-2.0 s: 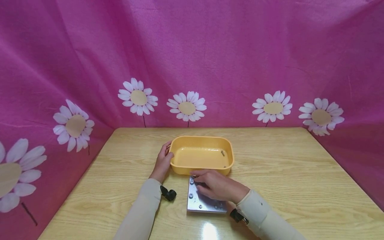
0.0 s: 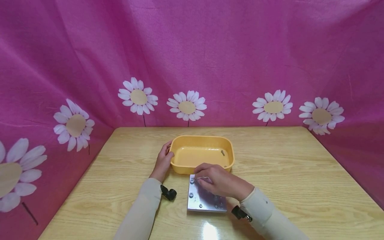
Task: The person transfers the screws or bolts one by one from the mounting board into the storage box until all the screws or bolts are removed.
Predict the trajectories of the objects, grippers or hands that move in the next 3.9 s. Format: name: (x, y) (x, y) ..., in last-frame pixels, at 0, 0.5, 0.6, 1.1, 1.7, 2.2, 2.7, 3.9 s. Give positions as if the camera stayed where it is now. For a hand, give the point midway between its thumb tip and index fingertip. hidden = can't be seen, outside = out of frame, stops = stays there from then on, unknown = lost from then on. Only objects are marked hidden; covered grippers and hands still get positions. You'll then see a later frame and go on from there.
small silver bolt: (196, 177) (201, 169) (203, 166) (208, 167) (208, 168) (212, 151) stops
right hand: (198, 177) (204, 169) (206, 167) (210, 165) (209, 167) (209, 165) (214, 158) (222, 181)

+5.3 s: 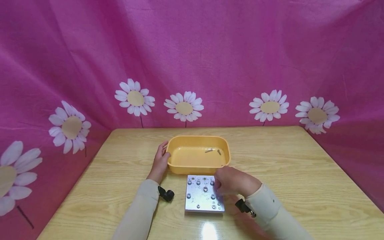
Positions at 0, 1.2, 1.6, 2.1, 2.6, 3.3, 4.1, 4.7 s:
medium silver bolt: (218, 190) (217, 190) (217, 189) (217, 188) (217, 188) (216, 187) (214, 183) (212, 167)
right hand: (219, 189) (222, 189) (220, 187) (218, 186) (217, 185) (216, 184) (215, 180) (214, 164)

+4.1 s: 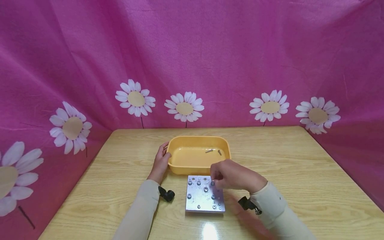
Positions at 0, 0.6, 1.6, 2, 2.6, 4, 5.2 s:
medium silver bolt: (215, 183) (213, 167) (217, 161) (217, 161) (217, 164) (222, 156) (222, 156)
right hand: (215, 180) (214, 165) (218, 159) (219, 158) (219, 160) (219, 160) (212, 170)

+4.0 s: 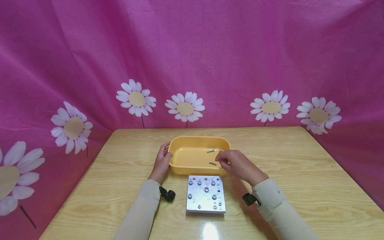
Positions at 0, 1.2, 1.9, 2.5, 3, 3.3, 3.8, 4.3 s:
right hand: (220, 160) (213, 170) (209, 185) (208, 186) (207, 187) (207, 185) (208, 187) (210, 187)

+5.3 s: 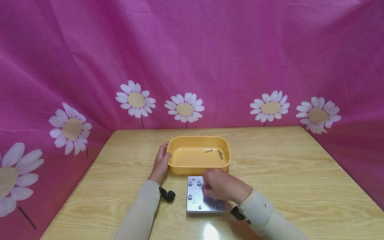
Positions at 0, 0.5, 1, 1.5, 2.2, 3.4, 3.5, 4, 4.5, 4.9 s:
large silver bolt: (206, 187) (207, 186) (207, 185) (208, 183) (209, 173) (214, 164) (215, 164) (211, 152) stops
right hand: (209, 185) (208, 184) (207, 182) (207, 181) (210, 171) (215, 162) (215, 162) (216, 160) (217, 159) (215, 163)

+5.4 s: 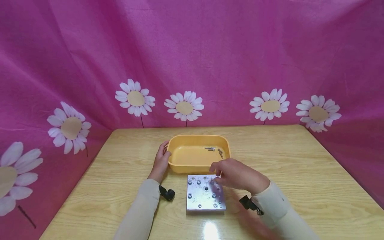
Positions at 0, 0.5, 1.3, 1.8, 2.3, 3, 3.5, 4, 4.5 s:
right hand: (214, 176) (218, 187) (225, 198) (226, 196) (224, 197) stops

